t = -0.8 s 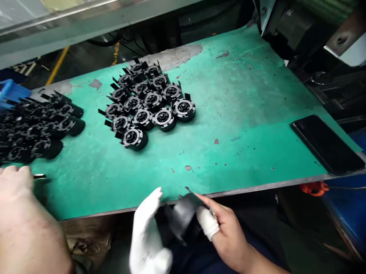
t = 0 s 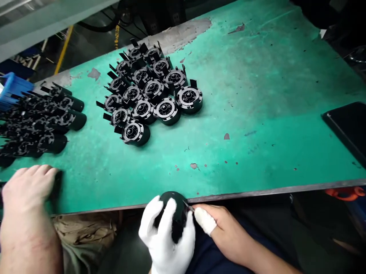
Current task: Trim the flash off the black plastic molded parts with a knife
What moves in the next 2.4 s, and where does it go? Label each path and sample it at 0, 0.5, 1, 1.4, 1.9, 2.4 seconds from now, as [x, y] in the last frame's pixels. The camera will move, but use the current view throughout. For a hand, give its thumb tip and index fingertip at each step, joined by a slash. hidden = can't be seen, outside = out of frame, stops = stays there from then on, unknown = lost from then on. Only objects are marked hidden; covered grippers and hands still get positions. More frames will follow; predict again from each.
left hand: [182, 210]/[174, 204] [183, 208]/[176, 209] [184, 207]/[178, 212] [184, 210]/[183, 217] stops
right hand: [196, 212]/[189, 227] [196, 208]/[196, 224] [195, 207]/[194, 222] [193, 205]/[191, 222] [193, 209]/[185, 216] [193, 205]/[190, 221]

